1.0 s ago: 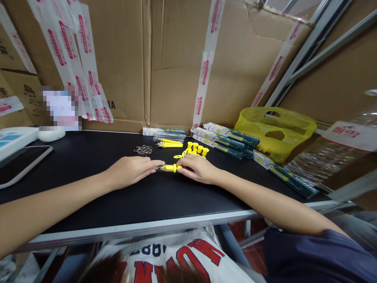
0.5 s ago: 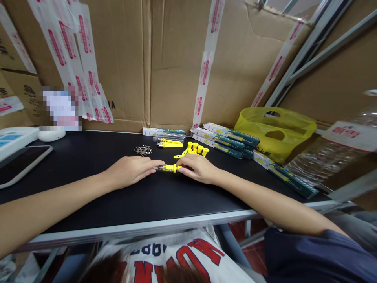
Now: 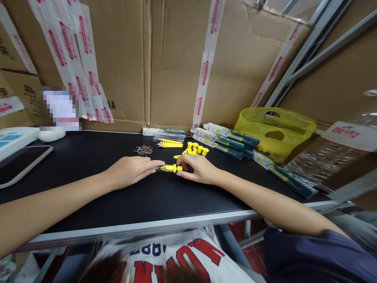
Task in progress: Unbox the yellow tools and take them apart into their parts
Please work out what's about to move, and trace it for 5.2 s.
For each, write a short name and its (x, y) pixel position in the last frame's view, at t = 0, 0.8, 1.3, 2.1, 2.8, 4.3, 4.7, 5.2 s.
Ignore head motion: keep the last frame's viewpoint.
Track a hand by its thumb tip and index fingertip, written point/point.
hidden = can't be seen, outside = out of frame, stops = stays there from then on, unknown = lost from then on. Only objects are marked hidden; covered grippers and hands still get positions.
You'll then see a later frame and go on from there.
small yellow knob: (180, 168) (180, 168) (180, 168) (185, 164) (208, 160) hidden hidden hidden
right hand: (177, 174)/(178, 168) (177, 172)/(178, 170) (177, 173)/(178, 169) (184, 166)/(186, 163) (208, 163)/(209, 159) (182, 169)/(178, 165) (175, 175)/(175, 172) (176, 169)/(177, 165)

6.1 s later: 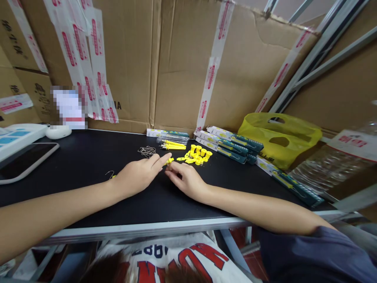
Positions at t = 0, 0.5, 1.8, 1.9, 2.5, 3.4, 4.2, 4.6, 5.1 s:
yellow tool rod with metal hook: (143, 168) (143, 169) (146, 172) (145, 173) (142, 172) (138, 174) (132, 168) (126, 172) (126, 172)
metal wire loop handle: (168, 169) (168, 170) (172, 181) (172, 181) (171, 181) (172, 183) (179, 180) (168, 164) (153, 147)
yellow tube end cap: (170, 160) (168, 163) (170, 169) (169, 170) (167, 170) (165, 175) (161, 164) (164, 173) (165, 175)
left hand: (157, 168)/(169, 155) (159, 169)/(168, 156) (164, 174)/(159, 172) (164, 175)/(159, 172) (162, 174)/(158, 172) (161, 180)/(155, 176) (160, 169)/(153, 166) (162, 178)/(160, 173) (158, 177)/(163, 170)
right hand: (167, 173)/(172, 179) (167, 174)/(169, 177) (172, 172)/(167, 169) (172, 172)/(167, 169) (171, 171)/(165, 169) (170, 175)/(166, 176) (172, 169)/(173, 172) (164, 154)/(166, 156) (150, 143)/(152, 142)

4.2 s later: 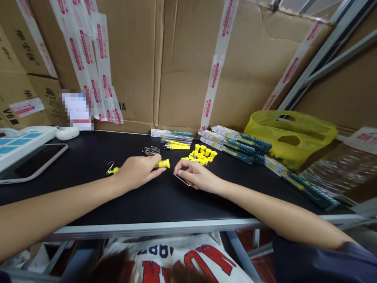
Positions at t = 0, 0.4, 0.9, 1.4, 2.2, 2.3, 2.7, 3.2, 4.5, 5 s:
yellow tool rod with metal hook: (137, 167) (131, 172) (130, 172) (131, 172) (133, 171) (133, 172) (132, 169) (129, 167) (125, 167) (125, 167)
metal wire loop handle: (183, 180) (172, 164) (157, 147) hidden hidden hidden hidden hidden hidden hidden
yellow tube end cap: (164, 164) (168, 173) (168, 174) (168, 172) (172, 173) (173, 173) (176, 171) (179, 167) (174, 166) (172, 168)
clear plastic tube: hidden (156, 173) (158, 174) (158, 172) (160, 173) (160, 173) (159, 171) (156, 166) (143, 166) (143, 166)
flat yellow slotted piece: hidden (159, 173) (159, 174) (159, 172) (161, 173) (161, 173) (159, 171) (157, 167) stops
left hand: (163, 169)/(157, 166) (166, 178)/(164, 173) (162, 177)/(166, 170) (161, 175)/(162, 173) (164, 177)/(166, 173) (164, 176)/(166, 173) (162, 174)/(164, 171) (159, 169)/(162, 164) (175, 202)/(165, 194) (176, 202)/(165, 194)
right hand: (176, 169)/(176, 172) (168, 154)/(169, 156) (154, 143)/(156, 142) (160, 140)/(159, 143) (172, 180)/(173, 171) (173, 179)/(174, 172) (177, 178)/(178, 171) (181, 170)/(180, 166) (175, 165)/(178, 161) (173, 168)/(176, 163)

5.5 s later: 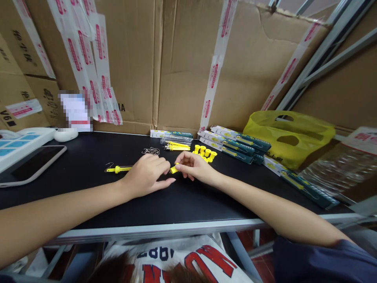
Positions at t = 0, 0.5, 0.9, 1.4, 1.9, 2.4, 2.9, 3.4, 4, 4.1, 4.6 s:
yellow tool rod with metal hook: (123, 169) (125, 168) (124, 169) (125, 169) (124, 169) (126, 169) (125, 169) (134, 165) (138, 167) (142, 168) (151, 170)
yellow tube end cap: (174, 169) (175, 170) (220, 141) (219, 156) (220, 158) (220, 158) hidden hidden hidden hidden hidden
clear plastic tube: (128, 169) (128, 168) (128, 168) (129, 168) (130, 168) (131, 168) (130, 168) (157, 165) (161, 167) (166, 168) (169, 169)
flat yellow slotted piece: hidden hidden hidden hidden hidden hidden hidden (156, 166) (160, 167) (165, 169) (175, 168)
left hand: (175, 183)/(165, 179) (170, 175)/(166, 174) (170, 176)/(166, 176) (170, 178)/(167, 178) (172, 180)/(167, 179) (173, 181)/(168, 183) (172, 180)/(174, 177) (154, 170)/(154, 163) (156, 171)/(157, 168) (160, 172)/(162, 169) (165, 172)/(165, 169)
right hand: (174, 169)/(177, 165) (174, 170)/(178, 165) (214, 145)/(217, 141) (214, 159)/(219, 154) (178, 184)/(175, 179) (176, 183)/(175, 182) (190, 158)/(190, 157) (209, 153)/(207, 154) (198, 153)/(198, 153) (188, 159)/(188, 158) (177, 173)/(178, 171)

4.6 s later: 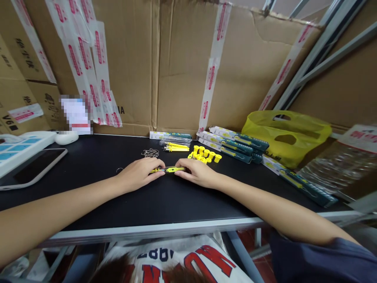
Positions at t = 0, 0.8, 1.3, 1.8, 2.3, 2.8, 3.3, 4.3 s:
clear plastic tube: (168, 170) (175, 169) (175, 169) (177, 166) (181, 158) (184, 152) (188, 150) (193, 135)
flat yellow slotted piece: (173, 169) (175, 169) (176, 169) (177, 166) (181, 158) (181, 154) (179, 158) (178, 168)
left hand: (164, 173)/(164, 170) (162, 172)/(158, 172) (163, 173)/(160, 171) (162, 173)/(159, 170) (162, 172)/(159, 170) (160, 167)/(159, 168) (157, 170)/(155, 172) (159, 172)/(160, 172)
right hand: (175, 173)/(177, 172) (182, 173)/(183, 169) (183, 174)/(184, 170) (186, 170)/(186, 165) (194, 158)/(192, 155) (198, 145)/(199, 147) (201, 139)/(202, 143) (195, 123)/(197, 120)

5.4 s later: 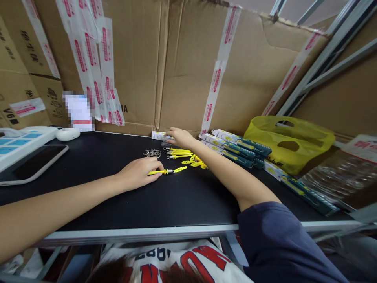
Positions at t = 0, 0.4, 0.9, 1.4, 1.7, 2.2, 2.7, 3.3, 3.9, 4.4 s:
flat yellow slotted piece: (180, 169) (180, 168) (178, 170) (174, 171) (175, 170) (172, 172) (173, 178) (174, 177) (171, 175) (177, 165)
left hand: (161, 173)/(161, 172) (161, 172)/(162, 173) (160, 172)/(160, 172) (165, 174)/(163, 177) (165, 174)/(165, 176) (165, 176)/(164, 178) (164, 179)/(169, 179) (163, 179)/(159, 182) stops
right hand: (167, 142)/(165, 136) (174, 149)/(173, 147) (179, 171)/(178, 171) (178, 170)/(171, 169) (176, 174)/(173, 169) (174, 174)/(175, 176) (173, 176)/(177, 179) (171, 181)/(174, 178) (171, 178)/(177, 181) (178, 165)/(184, 171)

